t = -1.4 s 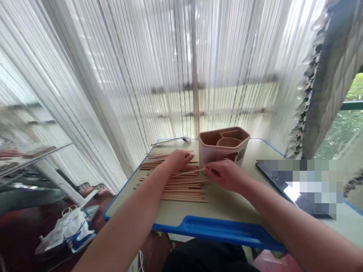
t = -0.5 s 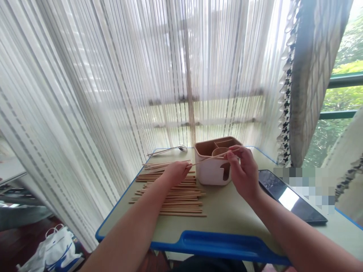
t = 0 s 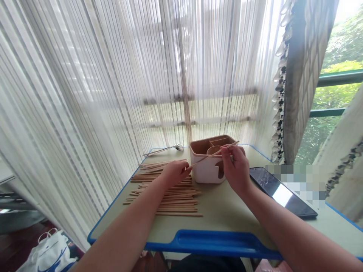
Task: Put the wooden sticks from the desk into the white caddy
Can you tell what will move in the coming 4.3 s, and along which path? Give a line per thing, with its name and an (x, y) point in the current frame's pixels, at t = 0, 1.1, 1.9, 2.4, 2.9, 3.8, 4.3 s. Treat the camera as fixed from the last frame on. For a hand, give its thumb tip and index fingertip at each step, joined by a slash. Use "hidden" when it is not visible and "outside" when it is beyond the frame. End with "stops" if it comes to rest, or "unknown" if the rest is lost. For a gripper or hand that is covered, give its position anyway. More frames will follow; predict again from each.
light wooden stick: (212, 154) (217, 150) (267, 141) (232, 141) (234, 148) (207, 131) (206, 136)
left hand: (191, 168)/(186, 172) (194, 166)/(192, 167) (184, 158)/(183, 153) (201, 173)/(197, 155) (203, 174)/(198, 155) (196, 172)/(194, 156) (196, 173)/(194, 158)
right hand: (225, 149)/(221, 151) (227, 149)/(238, 135) (235, 145)/(234, 142) (216, 150)/(213, 150) (223, 145)/(217, 143) (196, 137)/(201, 141) (200, 142)/(204, 143)

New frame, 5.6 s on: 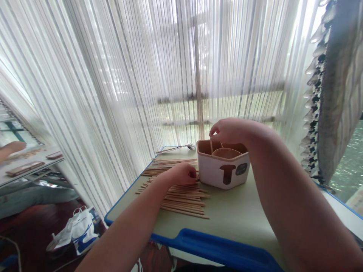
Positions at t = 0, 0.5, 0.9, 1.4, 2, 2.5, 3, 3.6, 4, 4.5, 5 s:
light wooden stick: (212, 147) (197, 147) stops
light wooden stick: hidden hidden (174, 161) (175, 155) (177, 155) (180, 152) (185, 142) (188, 135) (191, 132) (217, 111) (207, 137)
left hand: (193, 181)/(194, 181) (191, 165)/(194, 169) (185, 157)/(191, 152) (185, 151)/(189, 144) (186, 152)/(188, 146) (185, 152)/(187, 148) (185, 150)/(186, 149) (187, 152)/(185, 158) (190, 154)/(188, 158) (193, 159)/(189, 165) (194, 162)/(189, 168)
right hand: (213, 140)/(211, 139) (203, 134)/(204, 128) (205, 137)/(204, 129) (197, 146)/(191, 138) (193, 145)/(188, 138) (195, 143)/(190, 142) (193, 124)/(193, 126) (193, 107)/(192, 104) (198, 109)/(195, 103) (229, 85)/(225, 76) (209, 134)/(207, 134)

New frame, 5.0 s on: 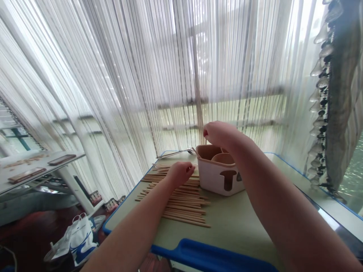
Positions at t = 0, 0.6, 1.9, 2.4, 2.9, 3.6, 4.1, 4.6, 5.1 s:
light wooden stick: (206, 141) (211, 117) (216, 147) stops
left hand: (194, 167)/(189, 173) (193, 166)/(188, 173) (194, 182)/(194, 180) (198, 182)/(198, 180) (195, 181)/(194, 178) (195, 180)/(193, 179) (193, 180)/(192, 179) (193, 177)/(191, 175) (194, 176)/(191, 175)
right hand: (209, 138)/(207, 139) (236, 95)/(231, 93) (209, 115)/(208, 119) (210, 107)/(210, 113) (214, 103)/(212, 110) (207, 106)/(205, 114) (204, 107)/(204, 115) (199, 109)/(200, 117) (200, 109)/(201, 118)

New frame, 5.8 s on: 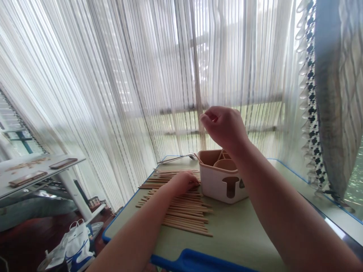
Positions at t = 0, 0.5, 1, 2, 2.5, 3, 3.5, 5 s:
brown wooden stick: hidden hidden hidden (179, 177) (177, 171) (170, 170) (172, 168) (217, 125)
left hand: (198, 184)/(200, 184) (198, 187)/(199, 186) (196, 182)/(199, 185) (192, 174)/(200, 171) (188, 166)/(195, 159) (185, 161)/(189, 153) (187, 162)/(190, 152) (193, 166)/(192, 169)
right hand: (206, 116)/(207, 125) (206, 116)/(208, 124) (203, 117)/(205, 127) (205, 120)/(205, 123) (198, 150)/(199, 146) (195, 151)/(194, 147) (193, 151)/(192, 152) (249, 89)/(237, 87)

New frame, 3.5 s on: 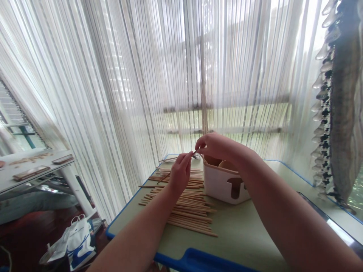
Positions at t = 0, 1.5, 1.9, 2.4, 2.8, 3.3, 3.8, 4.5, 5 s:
brown wooden stick: (176, 166) (225, 125) (232, 129) (206, 144) (208, 142) (214, 144) (214, 147) hidden hidden
left hand: (191, 161)/(194, 151) (197, 165)/(196, 168) (196, 163)/(194, 169) (195, 167)/(193, 172) (196, 180)/(199, 181) (197, 184)/(200, 185) (197, 183)/(198, 184) (198, 184)/(198, 185) (200, 187)/(200, 187)
right hand: (198, 150)/(196, 151) (260, 89)/(247, 86) (255, 88)/(243, 84) (201, 126)/(200, 123) (211, 118)/(210, 113) (215, 114)/(212, 116) (212, 116)/(207, 119) (208, 119)/(204, 122) (196, 127)/(194, 132)

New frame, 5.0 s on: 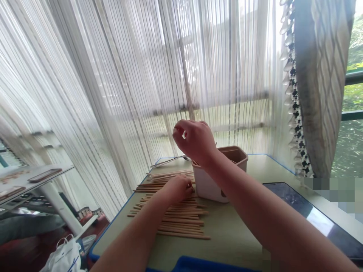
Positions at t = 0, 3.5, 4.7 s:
left hand: (192, 189)/(192, 189) (191, 182)/(192, 182) (178, 162)/(176, 161)
right hand: (178, 129)/(177, 134) (181, 125)/(181, 131) (187, 151)/(185, 149)

